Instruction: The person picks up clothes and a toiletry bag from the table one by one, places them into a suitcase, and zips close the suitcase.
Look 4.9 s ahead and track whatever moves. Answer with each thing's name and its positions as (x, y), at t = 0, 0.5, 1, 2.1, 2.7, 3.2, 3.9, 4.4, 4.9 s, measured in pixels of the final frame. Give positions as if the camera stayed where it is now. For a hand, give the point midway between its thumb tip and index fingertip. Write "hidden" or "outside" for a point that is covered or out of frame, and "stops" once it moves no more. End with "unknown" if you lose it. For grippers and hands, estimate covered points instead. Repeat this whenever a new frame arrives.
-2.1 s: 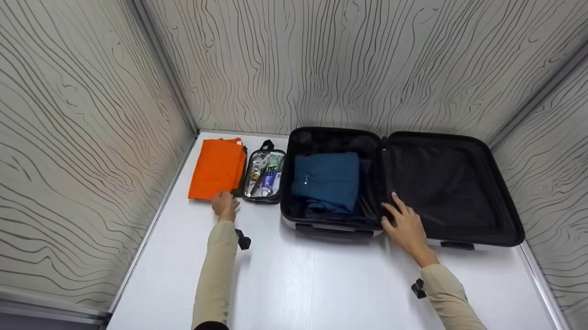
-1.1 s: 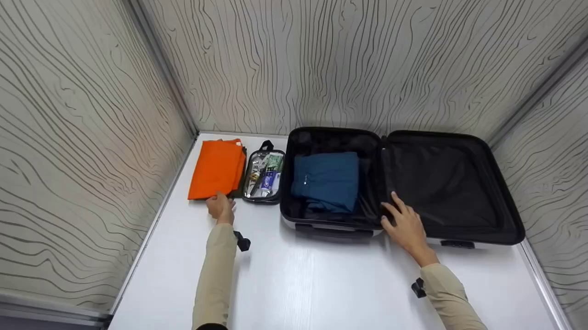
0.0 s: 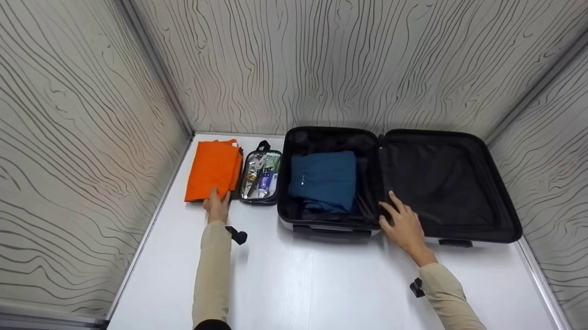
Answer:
left hand: (222, 200) (218, 194) (212, 193) (212, 201) (211, 195) (213, 193) (218, 193) (221, 192) (220, 197)

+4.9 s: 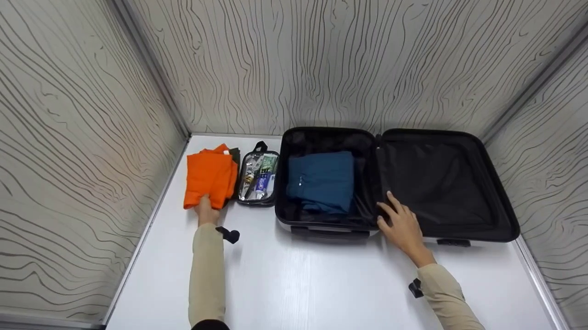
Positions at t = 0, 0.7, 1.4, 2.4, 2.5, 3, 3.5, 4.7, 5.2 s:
folded orange shirt: (210, 177) (210, 176) (208, 175) (205, 169) (204, 169) (203, 166) (205, 164) (210, 159) (214, 157)
left hand: (217, 198) (214, 198) (211, 195) (207, 185) (207, 184) (207, 179) (208, 176) (213, 170) (217, 165)

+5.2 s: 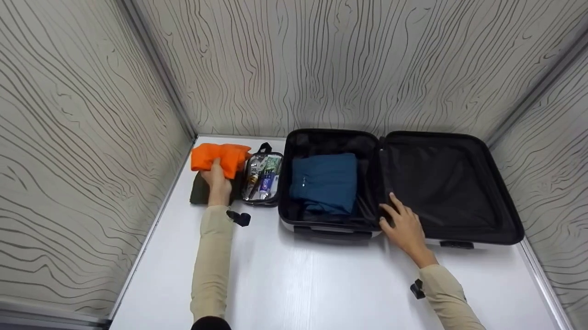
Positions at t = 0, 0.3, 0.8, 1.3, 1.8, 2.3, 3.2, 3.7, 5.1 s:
folded orange shirt: (220, 157) (224, 153) (236, 147) (245, 141) (259, 134) (276, 133) (299, 134) (310, 143) (322, 175)
left hand: (222, 165) (226, 161) (237, 154) (246, 147) (260, 140) (279, 138) (300, 139) (311, 147) (324, 193)

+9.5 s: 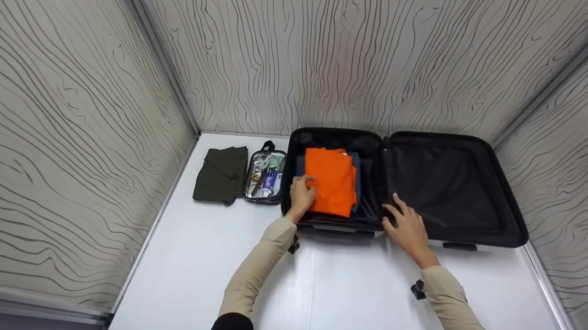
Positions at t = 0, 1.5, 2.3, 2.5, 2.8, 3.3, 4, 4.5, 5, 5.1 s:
left hand: (321, 191) (301, 183) (294, 183) (293, 183) (292, 184) (284, 187) (269, 192) (259, 192) (244, 199) (239, 200)

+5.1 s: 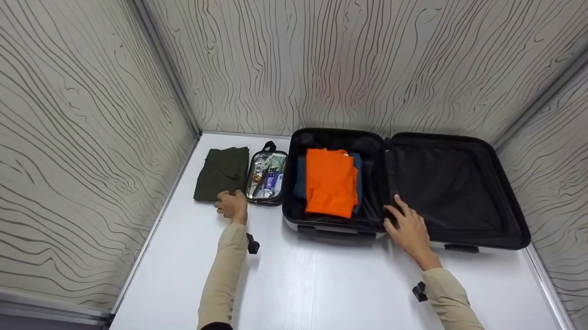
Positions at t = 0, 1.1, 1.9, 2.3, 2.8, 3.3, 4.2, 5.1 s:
left hand: (240, 201) (225, 206) (219, 207) (221, 205) (222, 201) (225, 200) (218, 196) (213, 185)

